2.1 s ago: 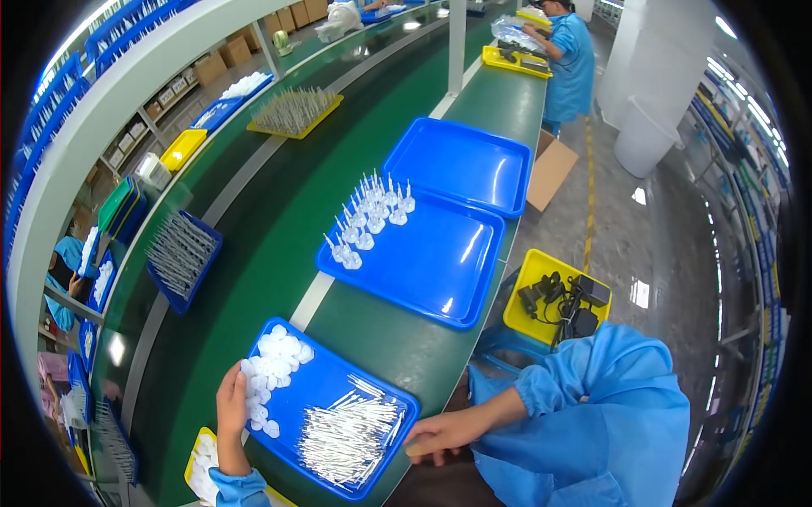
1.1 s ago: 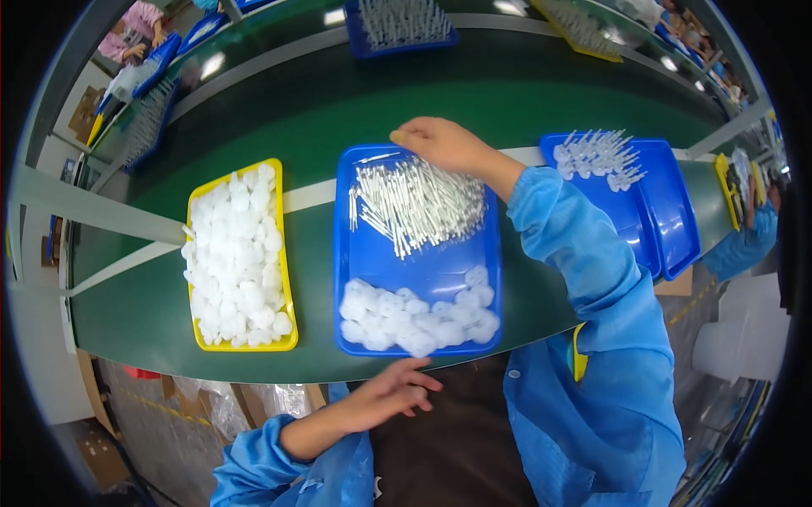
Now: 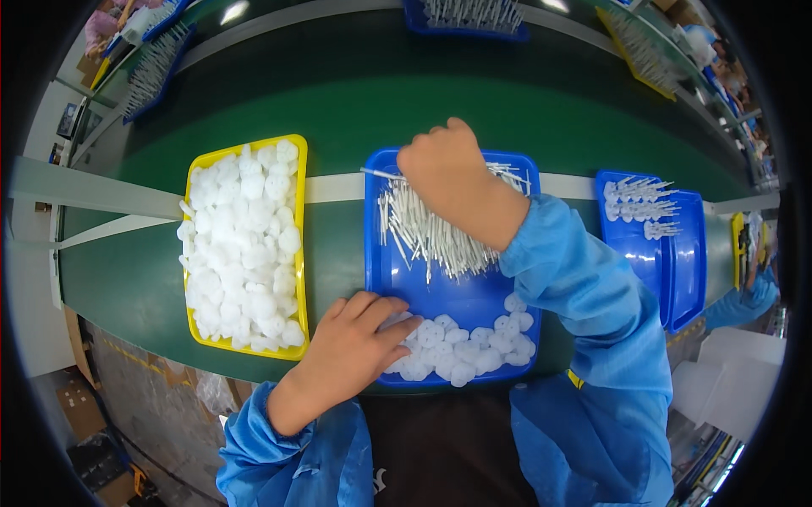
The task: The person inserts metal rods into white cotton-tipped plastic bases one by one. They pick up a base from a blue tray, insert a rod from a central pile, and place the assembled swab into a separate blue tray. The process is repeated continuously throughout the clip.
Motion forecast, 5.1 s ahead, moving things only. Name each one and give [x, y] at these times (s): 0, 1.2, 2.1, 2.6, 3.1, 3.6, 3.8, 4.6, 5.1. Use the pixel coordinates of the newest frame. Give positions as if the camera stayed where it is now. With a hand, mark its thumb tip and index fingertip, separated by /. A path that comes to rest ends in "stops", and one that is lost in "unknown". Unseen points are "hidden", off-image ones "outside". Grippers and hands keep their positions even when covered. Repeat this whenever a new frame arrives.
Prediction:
white round plastic base: hidden [432, 261] [434, 286] [438, 293] [422, 300] [416, 328] [429, 339] hidden hidden
thin white metal-tipped rod: hidden [501, 289] [472, 292] [474, 300] [458, 302] [452, 334] [460, 346] [480, 371] hidden
left hand: [406, 353]/[416, 321] [427, 277]/[442, 243] [443, 291]/[436, 304] [446, 292]/[438, 298] [423, 301]/[419, 300] [429, 331]/[427, 324] [441, 344]/[441, 337] [458, 368]/[453, 362] [471, 367]/[471, 354]
right hand: [425, 173]/[424, 168] [487, 294]/[489, 283] [464, 297]/[466, 286] [459, 307]/[460, 292] [457, 316]/[453, 300] [526, 391]/[535, 391] [538, 424]/[548, 426] [505, 316]/[505, 323] [478, 269]/[480, 274]

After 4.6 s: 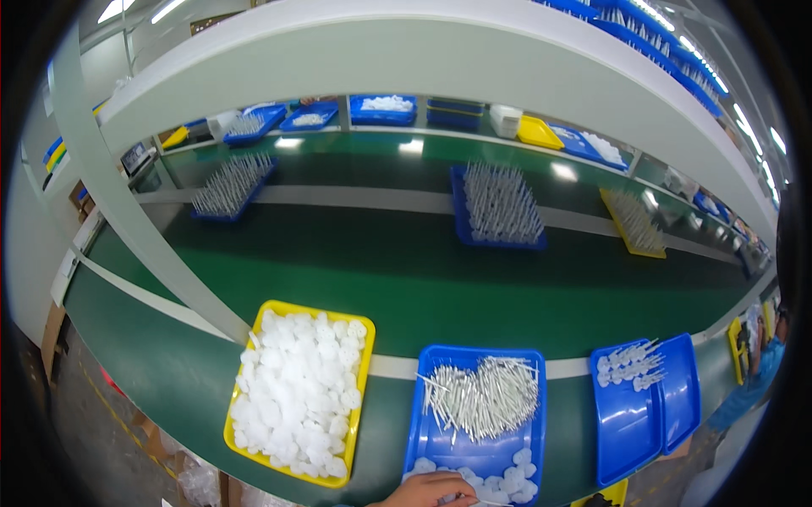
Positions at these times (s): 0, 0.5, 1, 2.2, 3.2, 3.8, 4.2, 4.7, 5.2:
white round plastic base: hidden hidden hidden [461, 455] [464, 402] [468, 405] [468, 408] [473, 410] [477, 414]
thin white metal-tipped rod: [492, 503] hidden hidden [488, 454] [496, 417] [491, 412] [480, 408] [497, 417] [484, 429]
left hand: [474, 502]/[469, 498] [484, 502]/[484, 493] [484, 500]/[483, 491] [467, 462]/[469, 453] [464, 413]/[467, 387] [462, 416]/[473, 394] [458, 417]/[473, 394] [476, 425]/[473, 396] [479, 430]/[483, 396]
right hand: [510, 471]/[510, 477] [489, 435]/[490, 439] [503, 459]/[505, 462] [483, 460]/[482, 450] [486, 421]/[488, 409] [480, 416]/[483, 411] [480, 415]/[485, 410] [485, 418]/[488, 407] [495, 427]/[489, 406]

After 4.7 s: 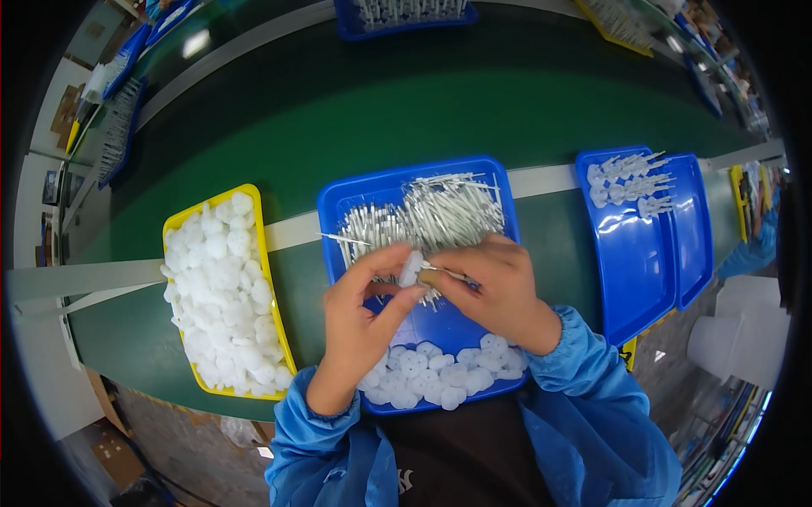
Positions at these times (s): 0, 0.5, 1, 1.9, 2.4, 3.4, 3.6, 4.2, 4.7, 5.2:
white round plastic base: [411, 269] [416, 277] [388, 282] [377, 278] [373, 271] [369, 262] [371, 265] [379, 262] [410, 257] [404, 257]
thin white metal-tipped rod: [449, 274] [432, 299] [405, 322] [392, 314] [386, 302] [386, 290] [384, 293] [397, 295] [436, 289] [427, 293]
thin white metal-tipped rod: hidden hidden hidden hidden hidden hidden hidden [417, 272] [450, 266] [449, 274]
left hand: [422, 290]/[407, 248] [427, 298]/[416, 250] [393, 292]/[398, 270] [379, 282]/[377, 255] [373, 271]/[373, 253] [375, 268]/[371, 246] [377, 269]/[374, 247] [385, 270]/[379, 242] [414, 269]/[411, 238] [406, 271]/[402, 240]
right hand: [434, 277]/[431, 262] [450, 288]/[427, 266] [481, 271]/[469, 261] [413, 291]/[412, 277] [414, 289]/[409, 276] [419, 288]/[409, 271] [423, 291]/[410, 274] [423, 281]/[423, 267] [445, 272]/[441, 261] [441, 278]/[438, 265]

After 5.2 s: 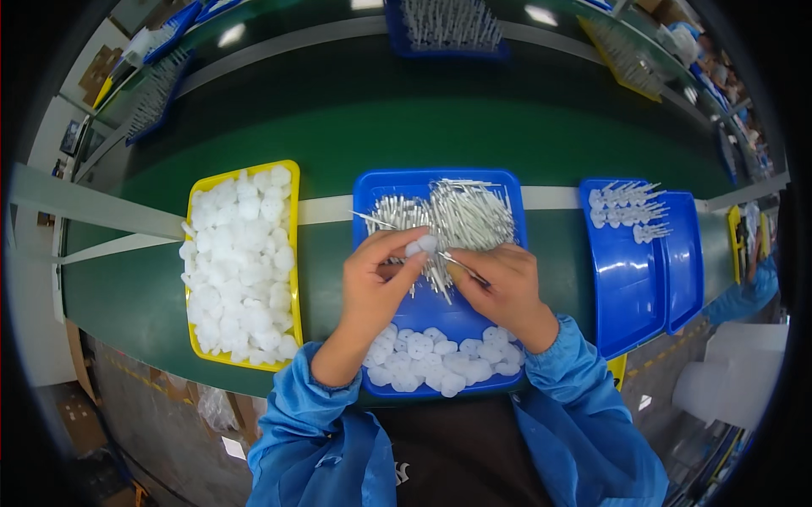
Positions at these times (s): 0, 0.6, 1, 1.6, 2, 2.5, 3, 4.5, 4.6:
white round plastic base: [422, 246] [426, 255] [429, 263] [427, 263] [431, 266] [384, 244] [383, 226] [415, 252] [415, 252]
thin white metal-tipped rod: [439, 281] [445, 285] [441, 282] [440, 284] [423, 284] [400, 284] [390, 261] [433, 284] [433, 284]
thin white metal-tipped rod: [462, 265] [458, 266] [447, 263] [458, 260] [437, 269] [410, 281] [403, 248] [436, 277] [436, 277]
thin white metal-tipped rod: hidden hidden hidden hidden hidden hidden [466, 225] [449, 260] [449, 260]
left hand: [423, 259]/[423, 230] [422, 267]/[431, 239] [419, 274]/[430, 244] [435, 282]/[428, 243] [437, 285]/[435, 236] [379, 250]/[386, 226] [379, 247]/[377, 199] [403, 268]/[415, 235] [404, 269]/[416, 235]
right hand: [453, 268]/[453, 254] [444, 269]/[445, 261] [443, 268]/[447, 265] [451, 270]/[449, 245] [462, 276]/[441, 253] [458, 271]/[450, 259] [435, 236]/[431, 223] [437, 269]/[436, 258] [436, 269]/[436, 258]

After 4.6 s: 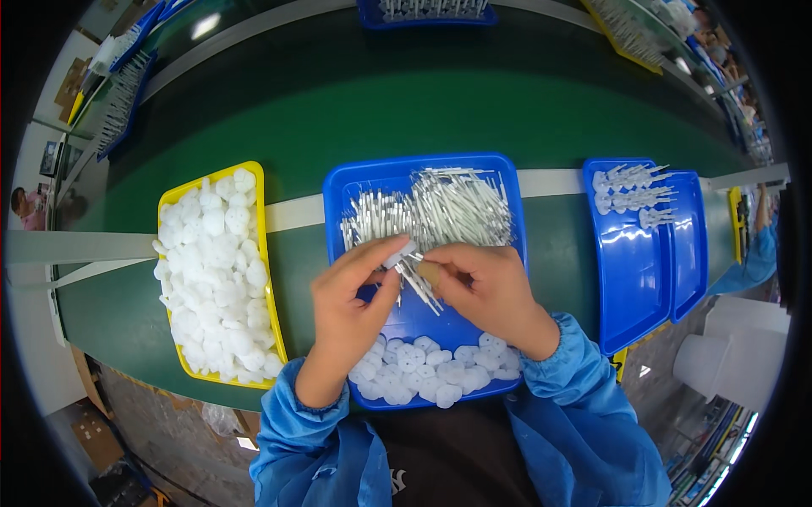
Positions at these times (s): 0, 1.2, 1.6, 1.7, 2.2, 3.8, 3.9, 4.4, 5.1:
white round plastic base: [400, 253] [399, 263] [399, 267] [408, 269] [427, 283] [634, 227] [635, 219] stops
thin white metal-tipped rod: [421, 292] [427, 296] [424, 289] [426, 289] hidden [652, 223] [654, 220] [654, 220] hidden
thin white metal-tipped rod: [424, 284] [432, 285] [428, 282] [430, 284] hidden [655, 225] [656, 223] [656, 223] hidden
thin white metal-tipped rod: [438, 264] [438, 274] [424, 273] hidden hidden [655, 230] [656, 227] [656, 227] hidden
left hand: [389, 273]/[399, 237] [412, 282]/[403, 238] [418, 291]/[405, 234] [419, 293]/[406, 234] [427, 308]/[431, 252] [387, 323]/[395, 314] stops
right hand: [424, 273]/[423, 260] [431, 272]/[426, 252] [450, 278]/[416, 259] [454, 276]/[416, 254] [455, 292]/[447, 275] [634, 243]/[636, 241] [633, 251]/[635, 247] [648, 239]/[648, 230] [595, 238]/[591, 210]

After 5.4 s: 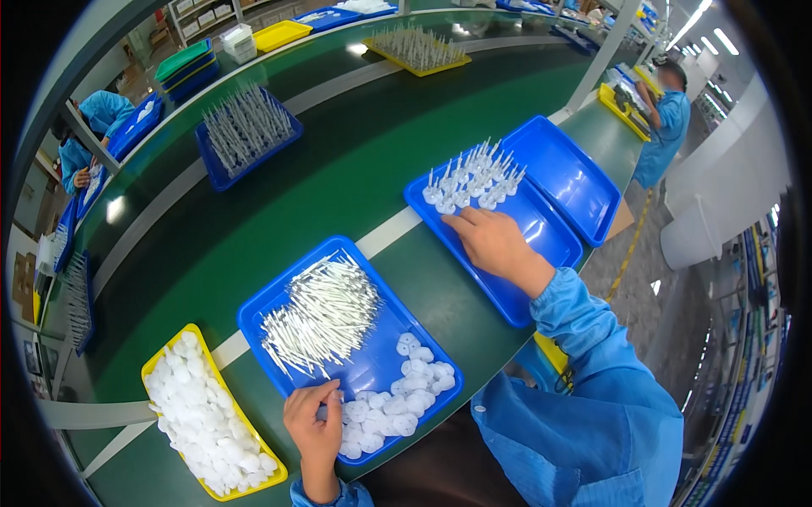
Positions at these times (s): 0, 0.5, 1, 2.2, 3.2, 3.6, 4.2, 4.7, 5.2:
white round plastic base: hidden hidden hidden [364, 410] [304, 353] [296, 337] [302, 339] [309, 342] [310, 343]
left hand: [334, 394]/[335, 385] [333, 395]/[333, 385] [329, 397]/[331, 386] [371, 419]/[360, 392] [320, 357]/[295, 331] [308, 344]/[290, 321] [308, 349]/[292, 327] [314, 353]/[300, 328] [322, 357]/[296, 329]
right hand: [466, 237]/[444, 215] [457, 229]/[428, 199] [484, 236]/[470, 218] [383, 347]/[378, 343] [329, 348]/[318, 339] [326, 339]/[315, 328] stops

